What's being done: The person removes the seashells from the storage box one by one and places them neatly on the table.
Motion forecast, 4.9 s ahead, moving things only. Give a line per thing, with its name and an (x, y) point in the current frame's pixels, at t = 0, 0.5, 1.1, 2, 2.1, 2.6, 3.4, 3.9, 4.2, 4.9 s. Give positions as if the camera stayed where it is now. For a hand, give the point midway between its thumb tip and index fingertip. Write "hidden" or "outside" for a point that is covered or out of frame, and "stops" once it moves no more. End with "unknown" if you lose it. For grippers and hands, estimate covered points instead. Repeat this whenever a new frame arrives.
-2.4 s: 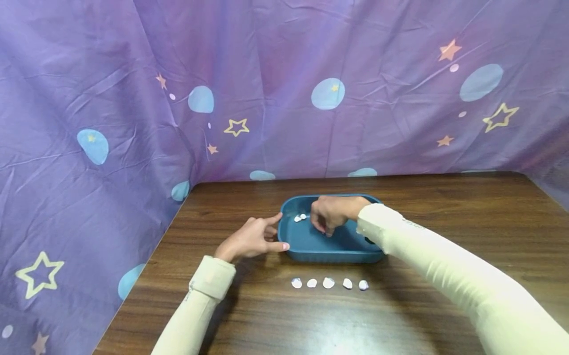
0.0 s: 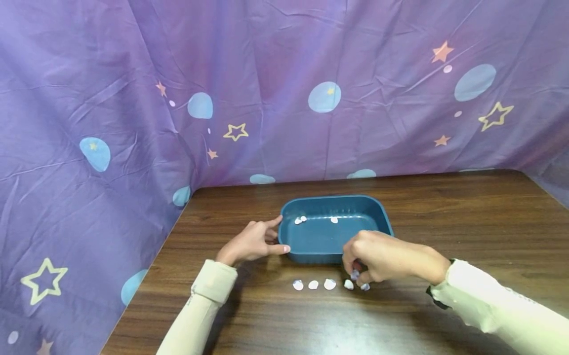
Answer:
purple and white seashell: (355, 275) (363, 292) (367, 300) stops
right hand: (363, 278) (370, 294) (375, 303) (376, 298) (375, 297) (368, 295) (355, 263) (351, 236) (347, 227) (343, 216)

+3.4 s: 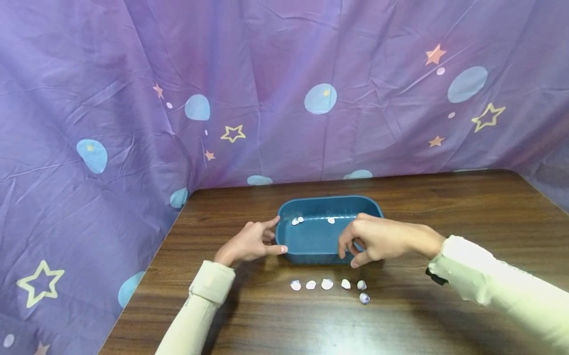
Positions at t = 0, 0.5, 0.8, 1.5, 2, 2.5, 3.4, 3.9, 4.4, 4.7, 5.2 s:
right hand: (351, 262) (347, 236) (343, 227) (340, 216) (339, 216) (338, 216) (338, 217) (337, 217) (335, 217) (333, 214) (333, 219)

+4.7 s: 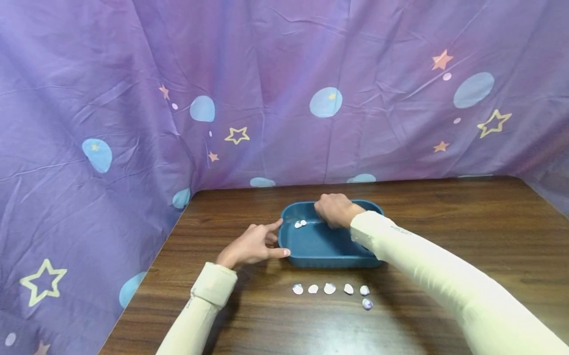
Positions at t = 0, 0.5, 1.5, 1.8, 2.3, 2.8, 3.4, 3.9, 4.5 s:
small white seashell: hidden (331, 228) (324, 230) (323, 229) (325, 237) (335, 246) (344, 266) (351, 289) (353, 302)
right hand: (337, 217) (336, 223) (336, 229) (331, 229) (334, 237) (343, 249) (350, 266) (357, 287) (362, 298)

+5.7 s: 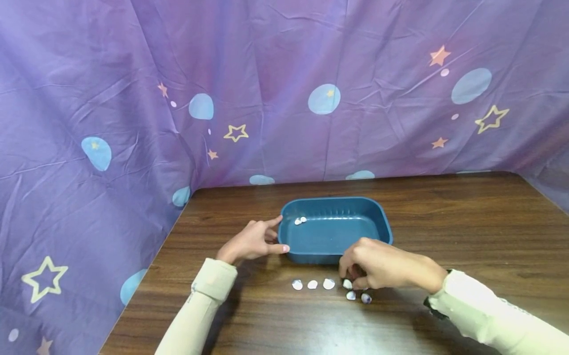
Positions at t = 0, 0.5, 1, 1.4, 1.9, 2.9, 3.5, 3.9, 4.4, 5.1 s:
right hand: (355, 281) (353, 264) (356, 259) (355, 257) (350, 249) (337, 233) (329, 226) (324, 223) (318, 220) (313, 221)

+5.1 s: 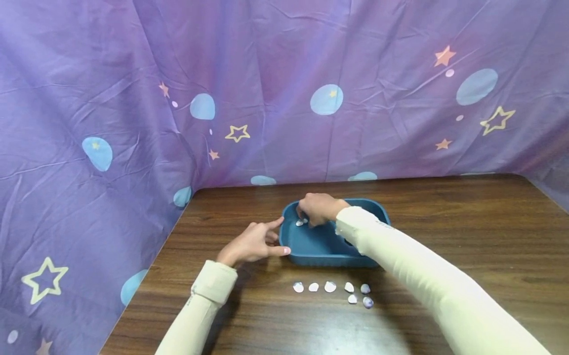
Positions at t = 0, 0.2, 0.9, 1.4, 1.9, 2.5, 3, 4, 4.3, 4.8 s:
small white seashell: (305, 221) (305, 222) (306, 225) (307, 227) hidden hidden hidden (308, 227) (311, 231) (323, 241)
right hand: (315, 222) (316, 222) (315, 224) (315, 226) (315, 227) (317, 226) (317, 224) (316, 230) (318, 233) (327, 242)

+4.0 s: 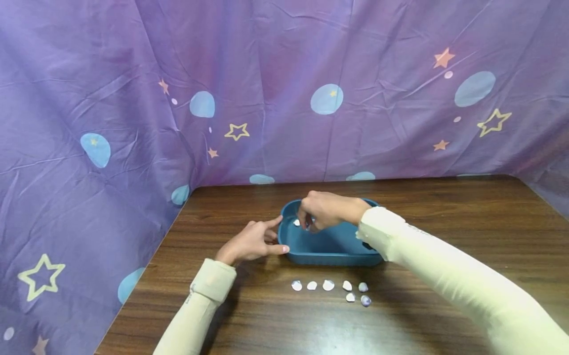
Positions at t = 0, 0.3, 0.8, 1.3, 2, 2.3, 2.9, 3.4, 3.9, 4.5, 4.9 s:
small white seashell: (307, 226) (310, 230) (322, 239) (330, 256) (333, 277) (334, 283) (334, 297) stops
right hand: (315, 229) (317, 232) (326, 241) (335, 257) (339, 277) (340, 284) (342, 295) (340, 296) (341, 293) (346, 280) (341, 266)

